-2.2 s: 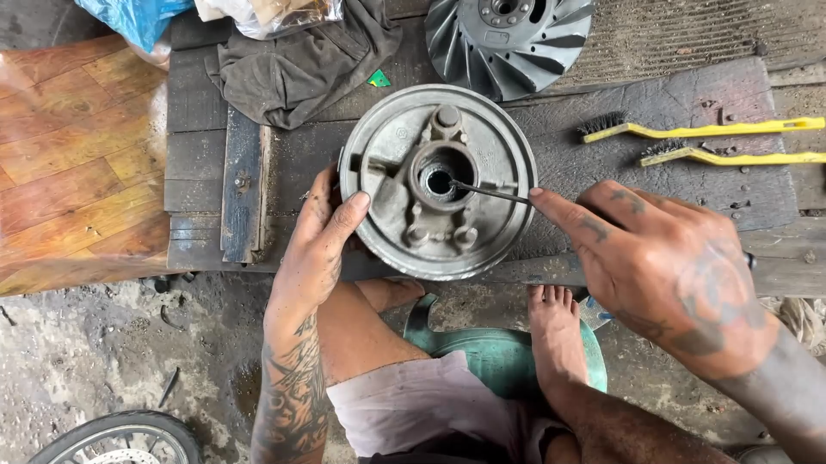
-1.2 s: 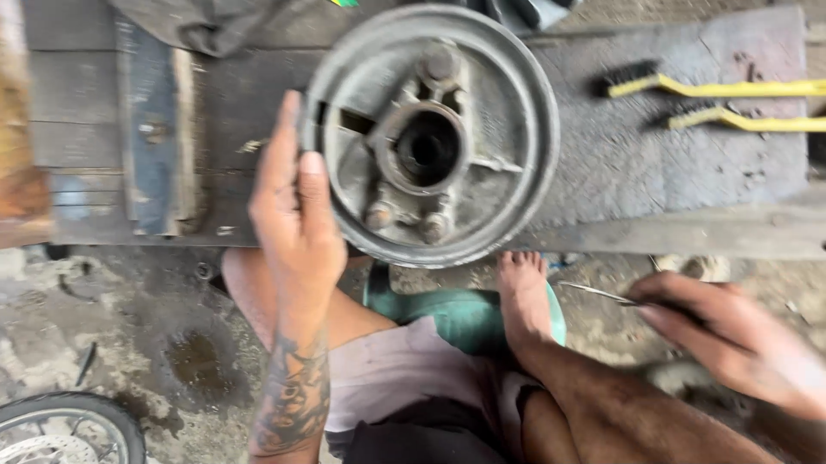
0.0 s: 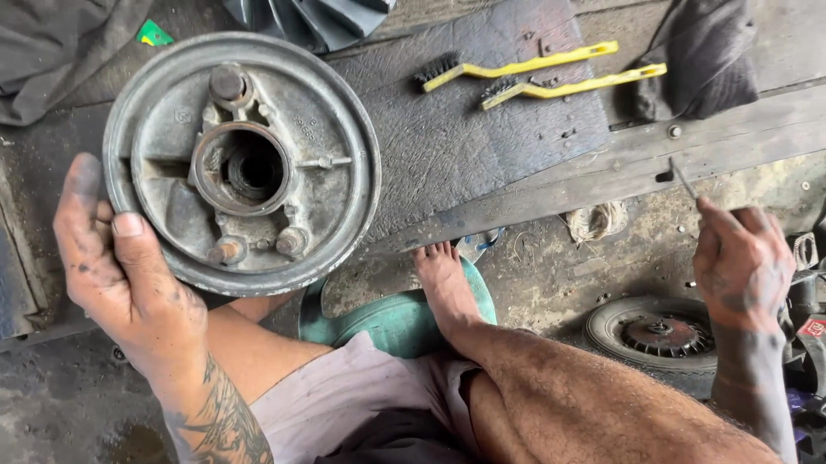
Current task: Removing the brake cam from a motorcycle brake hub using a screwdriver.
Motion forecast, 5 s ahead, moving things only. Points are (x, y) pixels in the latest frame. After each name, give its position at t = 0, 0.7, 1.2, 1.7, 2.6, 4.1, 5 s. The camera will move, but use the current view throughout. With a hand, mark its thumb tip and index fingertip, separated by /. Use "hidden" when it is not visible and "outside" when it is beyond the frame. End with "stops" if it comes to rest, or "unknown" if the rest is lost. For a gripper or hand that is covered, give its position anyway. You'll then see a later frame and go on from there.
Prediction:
round metal brake hub plate: (241, 166) (228, 181) (229, 168) (249, 180) (281, 186) (275, 183) (283, 179)
black-handled screwdriver: (714, 222) (489, 114) (282, 133) (198, 65) (359, 62) (442, 66) (470, 171)
left hand: (119, 217)/(82, 164) (119, 227)/(73, 174) (124, 228)/(73, 180) (118, 226)/(56, 179) (175, 233)/(107, 189) (177, 239)/(113, 215) (168, 247)/(115, 238)
right hand: (706, 213)/(701, 197) (445, 243)/(426, 242) (197, 198)/(256, 165) (220, 137)/(276, 130) (286, 150)/(230, 108) (355, 130)/(323, 122) (398, 216)/(349, 202)

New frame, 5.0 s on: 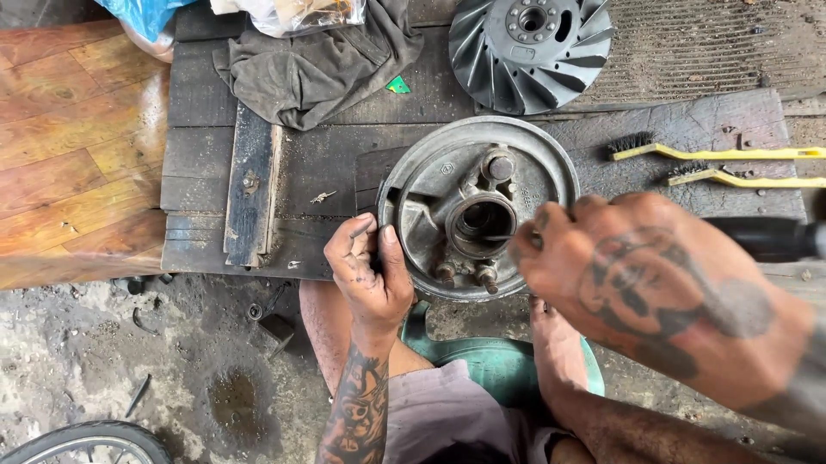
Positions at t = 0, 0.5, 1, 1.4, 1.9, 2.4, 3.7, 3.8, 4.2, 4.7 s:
black-handled screwdriver: (658, 238) (647, 239) (647, 225) (628, 228) (635, 235) (637, 255) (659, 247) (663, 239) (653, 221) (642, 221)
left hand: (388, 237)/(363, 222) (388, 240)/(363, 224) (383, 239)/(361, 224) (380, 227)/(362, 202) (381, 223)/(368, 197) (384, 230)/(363, 207) (389, 239)/(362, 221) (389, 240)/(362, 223) (390, 242)/(363, 227) (383, 243)/(355, 228)
right hand: (578, 259)/(539, 238) (568, 245)/(550, 262) (571, 244)/(527, 238) (559, 229)/(540, 261) (575, 234)/(555, 268) (565, 244)/(535, 229) (574, 264)/(572, 282) (591, 235)/(584, 282) (564, 237)/(558, 253) (541, 263)/(518, 236)

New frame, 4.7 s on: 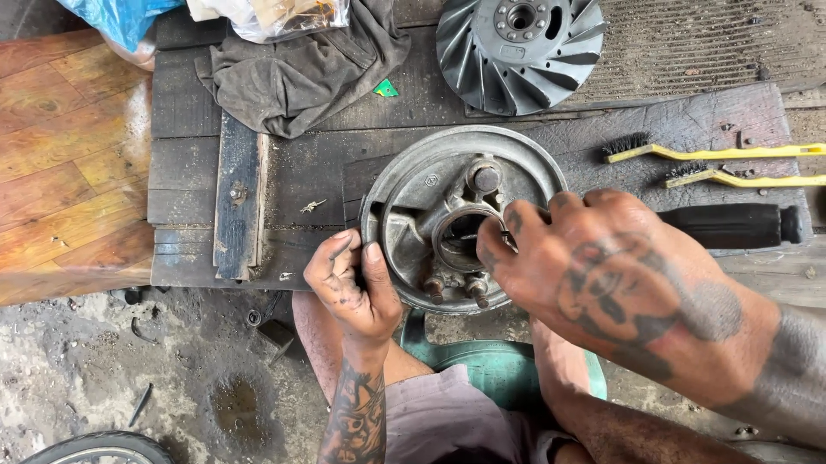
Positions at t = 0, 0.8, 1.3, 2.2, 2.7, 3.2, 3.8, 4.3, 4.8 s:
black-handled screwdriver: (635, 229) (646, 250) (638, 241) (661, 214) (661, 180) (648, 220) (648, 183) (653, 187) (654, 188)
left hand: (370, 254)/(340, 240) (372, 254)/(341, 239) (372, 254)/(343, 241) (382, 270)/(345, 251) (335, 250)/(301, 203) (407, 267)/(359, 207) (397, 264)/(359, 202) stops
right hand: (532, 274)/(508, 246) (560, 292)/(553, 285) (568, 268)/(537, 279) (567, 248)/(571, 287) (572, 190)/(569, 215) (570, 201)/(559, 230) (537, 178)/(537, 190) (550, 188)/(545, 198) (547, 184)/(552, 207)

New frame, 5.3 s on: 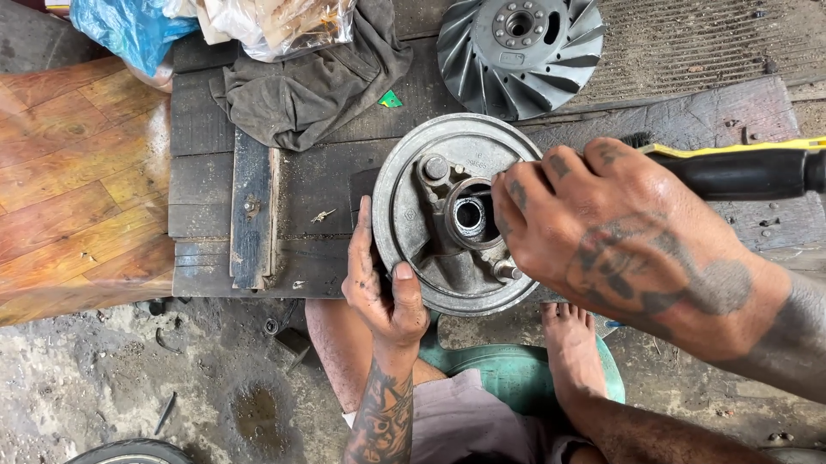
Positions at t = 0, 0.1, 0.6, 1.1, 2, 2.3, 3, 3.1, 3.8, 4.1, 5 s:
black-handled screwdriver: (652, 179) (653, 175) (634, 172) (659, 198) (631, 232) (634, 225) (639, 214) (651, 200) (646, 185) (631, 207) (641, 197)
left hand: (401, 267)/(365, 210) (401, 266)/(365, 210) (384, 255)/(364, 199) stops
right hand: (538, 186)/(547, 208) (537, 180)/(545, 200) (517, 194)/(529, 203) (546, 205)/(547, 217) (562, 233)/(508, 198) (556, 225)/(519, 199) (549, 211)/(522, 190) (549, 200)/(532, 191) (540, 193)/(519, 179) (545, 196)/(529, 197) (551, 203)/(527, 196)

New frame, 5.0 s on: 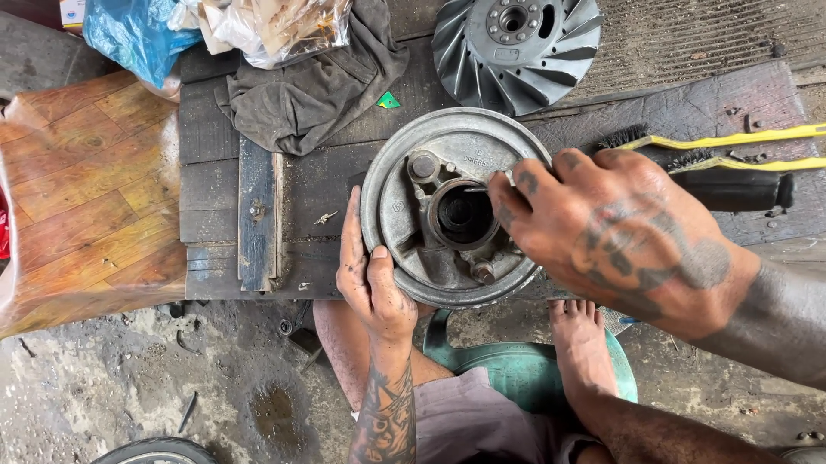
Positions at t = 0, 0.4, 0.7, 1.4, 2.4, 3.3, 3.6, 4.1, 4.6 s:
black-handled screwdriver: (630, 189) (643, 200) (651, 204) (653, 210) (653, 176) (638, 180) (665, 167) (665, 205) (672, 187)
left hand: (378, 253)/(356, 199) (382, 257)/(356, 203) (385, 260)/(357, 205) (384, 259)/(356, 205) (384, 259)/(357, 204) (387, 258)/(360, 204) (388, 258)/(359, 204) (414, 277)/(373, 226) (434, 302)/(418, 262)
right hand: (539, 198)/(515, 192) (545, 207)/(516, 198) (555, 206)/(512, 193) (555, 213)/(542, 230) (531, 197)/(513, 178) (531, 203)/(528, 208) (539, 198)/(543, 195) (558, 196)/(550, 201) (558, 213)/(527, 172)

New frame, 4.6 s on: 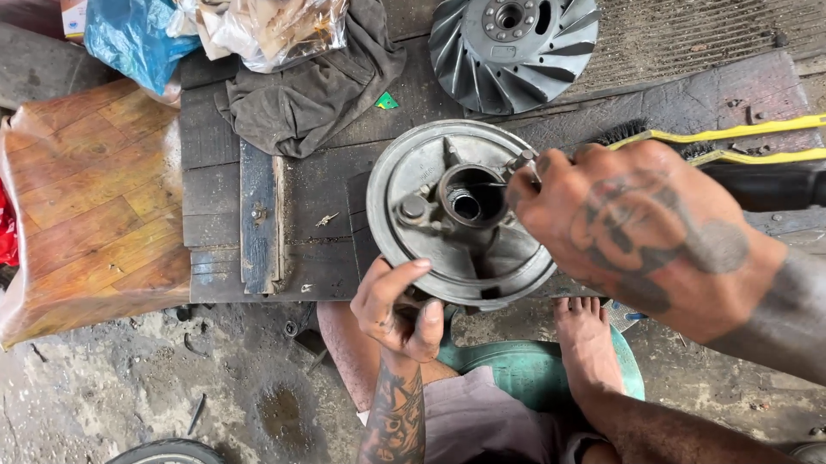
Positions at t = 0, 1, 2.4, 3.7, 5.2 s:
black-handled screwdriver: (671, 184) (672, 213) (668, 207) (665, 177) (670, 173)
left hand: (434, 303)/(418, 263) (399, 267)/(389, 209) (403, 273)/(412, 262) (444, 303)/(372, 184) (438, 296)/(372, 182)
right hand: (557, 212)/(525, 172) (580, 230)/(523, 190) (553, 203)/(548, 209) (549, 171)/(556, 191) (545, 183)/(552, 202)

